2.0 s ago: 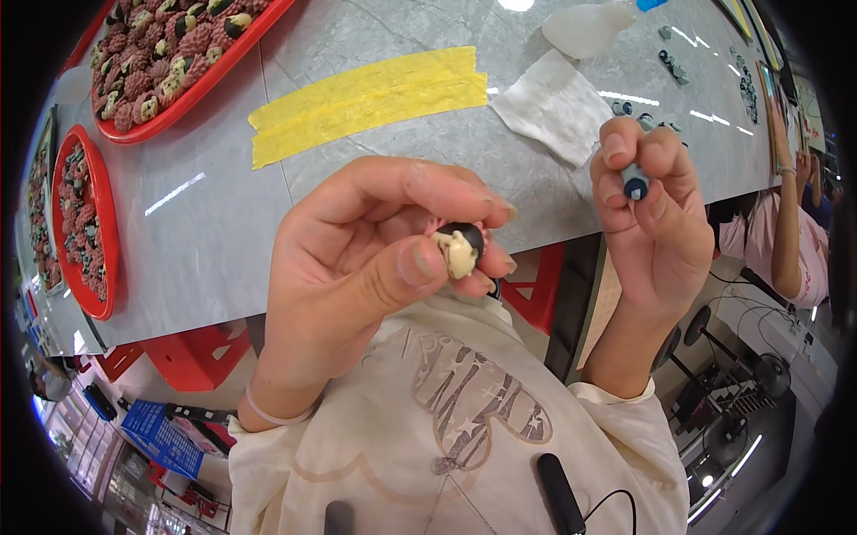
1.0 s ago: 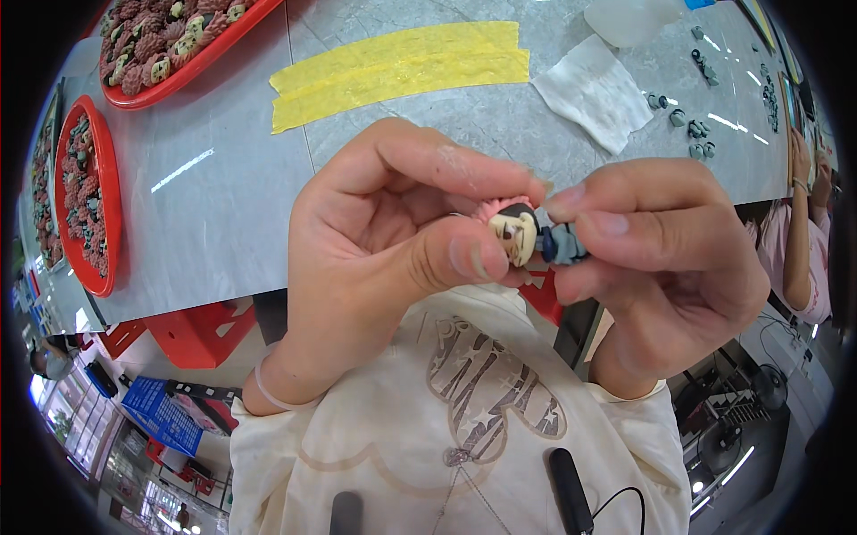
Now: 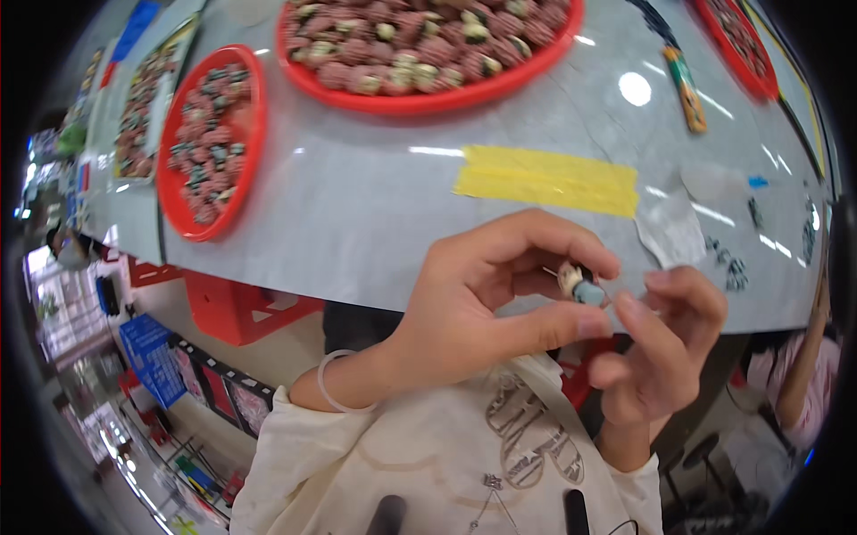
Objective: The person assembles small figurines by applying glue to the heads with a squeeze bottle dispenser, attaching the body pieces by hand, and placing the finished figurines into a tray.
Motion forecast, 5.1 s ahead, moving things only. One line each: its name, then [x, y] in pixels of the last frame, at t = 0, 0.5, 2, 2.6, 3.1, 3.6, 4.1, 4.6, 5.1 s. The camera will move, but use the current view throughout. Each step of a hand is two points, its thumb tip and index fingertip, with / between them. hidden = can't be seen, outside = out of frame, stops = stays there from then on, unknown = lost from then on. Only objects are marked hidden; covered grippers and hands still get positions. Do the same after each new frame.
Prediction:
translucent glue bottle with blue needle tip: [715, 182] [715, 182] [765, 229] [730, 324] [720, 359] [708, 198] [689, 187] stops
pink-haired figurine head: hidden hidden [573, 266] [609, 304] [608, 302] [609, 297] [603, 290] [618, 316] [620, 328]
blue-gray figurine body: hidden hidden hidden hidden hidden hidden [733, 240] [718, 310] [638, 340]
left hand: [572, 301]/[577, 235] [228, 44]/[232, 9] [567, 289]/[580, 243] [614, 318]/[606, 261] [612, 315]/[602, 264] [611, 308]/[598, 258] [606, 297]/[594, 251] [626, 328]/[613, 271] [623, 340]/[603, 276]
right hand: [602, 360]/[631, 308] [691, 310]/[699, 268] [760, 231]/[768, 192] [757, 383]/[751, 293] [779, 362]/[778, 291] [702, 208]/[728, 173] [730, 252]/[742, 229] [731, 332]/[723, 281] [626, 362]/[669, 337]

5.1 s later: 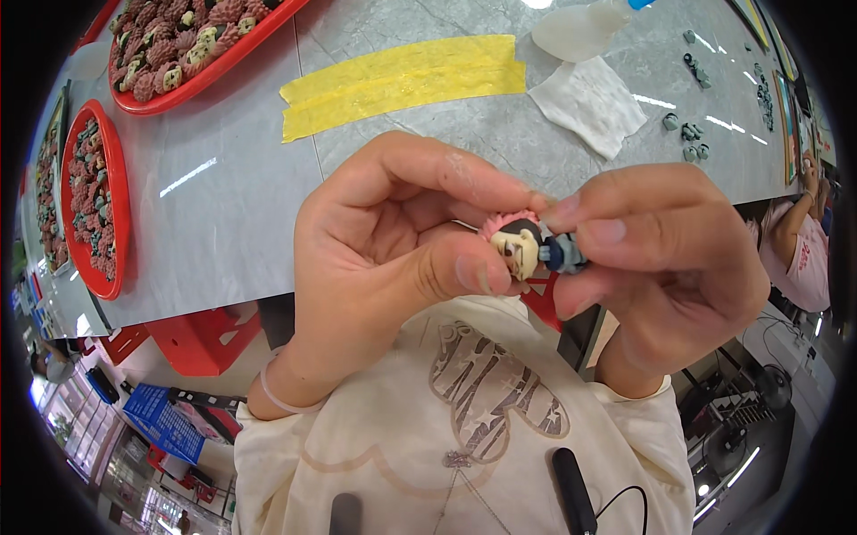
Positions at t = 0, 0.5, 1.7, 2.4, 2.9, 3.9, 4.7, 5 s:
translucent glue bottle with blue needle tip: [581, 28] [581, 28] [581, 28] [581, 28] [581, 28] [715, 131] [708, 263] [737, 237]
pink-haired figurine head: [516, 243] [494, 229] [69, 206] hidden hidden hidden hidden hidden
blue-gray figurine body: [564, 253] [525, 237] [72, 185] hidden hidden hidden hidden hidden
pink-haired figurine head: hidden hidden hidden hidden hidden [423, 210] [478, 227] [473, 231]
left hand: [503, 269]/[478, 173] [502, 284]/[469, 197] [72, 214]/[66, 177] [105, 175]/[83, 137] unknown
right hand: [559, 287]/[613, 237] [522, 252]/[583, 221] [628, 276]/[630, 151] [658, 195]/[638, 140] [677, 184]/[668, 163] [726, 179]/[702, 102] [732, 321]/[742, 185] [751, 299]/[769, 193]

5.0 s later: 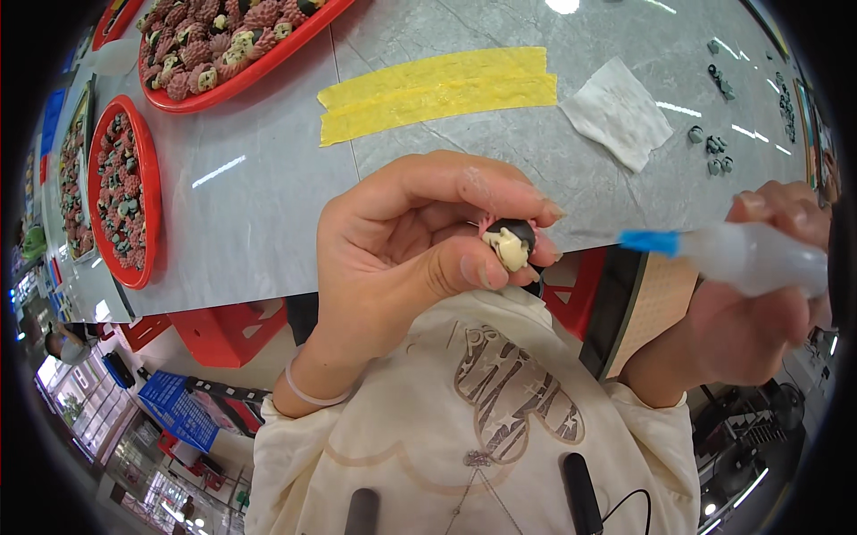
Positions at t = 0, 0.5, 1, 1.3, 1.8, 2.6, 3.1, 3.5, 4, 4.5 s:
translucent glue bottle with blue needle tip: [750, 257] [600, 38] [612, 44] stops
pink-haired figurine head: [509, 242] [495, 247] [519, 240] [529, 240] [550, 252] [556, 263] [498, 233] hidden hidden hidden
blue-gray figurine body: hidden hidden [710, 128] [718, 166] [688, 214] [585, 266] [517, 268] hidden hidden hidden
left hand: [503, 272]/[502, 185] [485, 274]/[486, 208] [510, 272]/[505, 192] [517, 274]/[524, 197] [550, 279]/[533, 192] [559, 310]/[531, 221] [545, 348]/[528, 178] [103, 164]/[101, 142] [178, 47]/[177, 37] [187, 40]/[190, 23]
right hand: [764, 317]/[786, 213] [633, 76]/[652, 35] [716, 147]/[717, 128] [736, 164]/[709, 125] [716, 218]/[679, 159] [607, 257]/[622, 255] [545, 324]/[588, 250] [734, 249]/[708, 169] [723, 166]/[716, 137] [655, 78]/[669, 32]

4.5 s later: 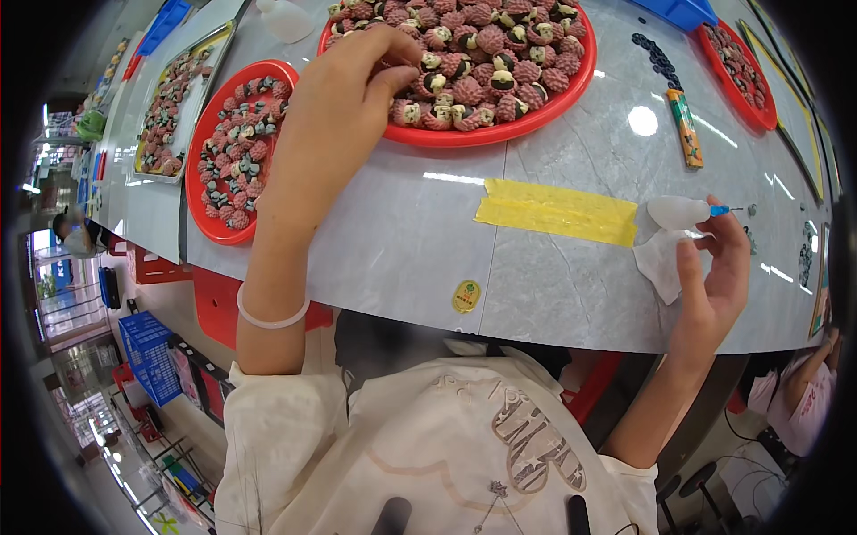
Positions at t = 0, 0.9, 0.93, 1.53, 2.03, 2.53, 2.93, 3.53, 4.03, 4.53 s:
translucent glue bottle with blue needle tip: [678, 211] [717, 337] [715, 337] [708, 357] [695, 368] [692, 227] [688, 216] stops
white wiping tissue: [662, 263] [662, 263] [662, 263] [662, 263] [662, 263] [662, 263] [658, 265] [610, 325] [591, 332] [581, 315]
pink-haired figurine head: hidden [586, 302] [589, 305] [597, 315] [601, 323] [597, 325] [597, 321] [587, 325] [578, 315] [571, 299]
left hand: [397, 71]/[402, 56] [574, 310]/[589, 258] [579, 316]/[595, 266] [590, 321]/[602, 278] [597, 331]/[604, 289] [592, 330]/[598, 285] [594, 325]/[591, 279] [592, 341]/[580, 292] [584, 333]/[567, 284] [568, 309]/[562, 265]
right hand: [697, 241]/[716, 208] [734, 369]/[741, 290] [738, 370]/[741, 290] [718, 364]/[724, 301] [705, 342]/[721, 290] [692, 232]/[724, 210] [651, 299]/[662, 282] [615, 347]/[614, 329] [587, 354]/[586, 340] [583, 331]/[587, 313]

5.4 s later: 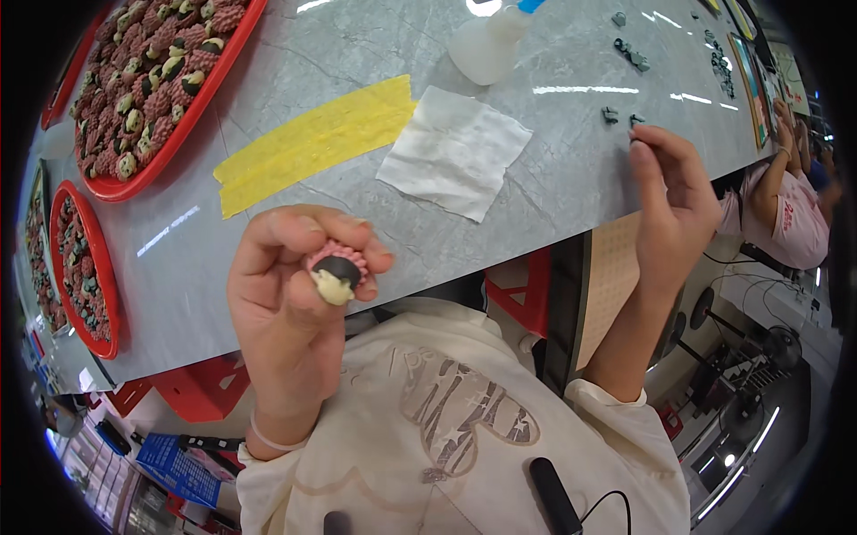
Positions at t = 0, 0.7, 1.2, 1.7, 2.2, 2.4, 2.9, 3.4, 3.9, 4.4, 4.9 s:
translucent glue bottle with blue needle tip: [487, 45] [487, 45] [487, 45] [487, 45] [487, 45] [487, 45] [487, 45] [487, 45] [487, 45] [473, 41] [607, 184]
pink-haired figurine head: [336, 272] [383, 299] [384, 306] [395, 315] [368, 285] [352, 269] hidden hidden hidden hidden hidden
blue-gray figurine body: hidden [504, 259] [427, 306] [432, 311] [403, 284] [373, 277] hidden hidden hidden hidden hidden
left hand: [287, 292]/[310, 226] [361, 321]/[371, 227] [368, 332]/[372, 250] [391, 352]/[374, 278] [360, 310]/[361, 252] [373, 297]/[379, 221] [81, 248]/[66, 217] [59, 226]/[68, 212] [108, 64]/[115, 50] [99, 85]/[93, 74] [210, 310]/[241, 216]
right hand: [644, 147]/[645, 135] [544, 271]/[528, 207] [436, 328]/[457, 307] [459, 291]/[456, 303] [423, 279]/[424, 264] [397, 293]/[378, 280] [434, 255]/[432, 195] [518, 201]/[504, 179] [609, 161]/[594, 144] [515, 65]/[506, 8] [607, 261]/[599, 96]

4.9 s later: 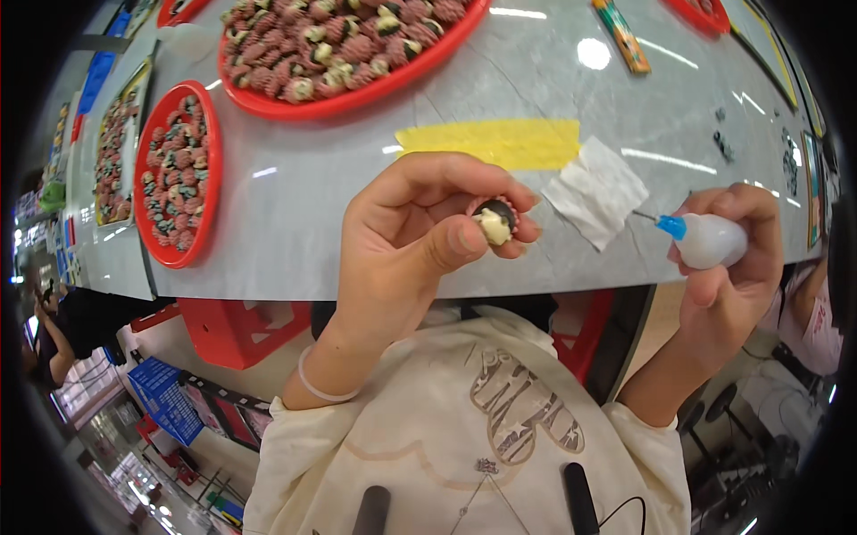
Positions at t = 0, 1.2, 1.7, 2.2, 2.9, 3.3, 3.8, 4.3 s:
translucent glue bottle with blue needle tip: [710, 239] [739, 253] [634, 157] stops
pink-haired figurine head: [494, 221] [552, 257] [533, 264] [561, 274] [570, 283] [569, 290] [546, 263] hidden
blue-gray figurine body: hidden hidden hidden [730, 228] [634, 289] [591, 300] [562, 272] hidden
left hand: [470, 238]/[493, 183] [543, 265]/[549, 221] [525, 268]/[522, 237] [551, 279]/[554, 240] [569, 292]/[555, 241] [559, 297]/[549, 255] [581, 285]/[553, 221] [166, 132]/[165, 105]
right hand: [704, 279]/[707, 188] [756, 307]/[759, 219] [708, 196]/[721, 175] [744, 230]/[735, 208] [651, 308]/[659, 255] [596, 310]/[628, 302] [565, 291]/[588, 286] [670, 265]/[668, 216]

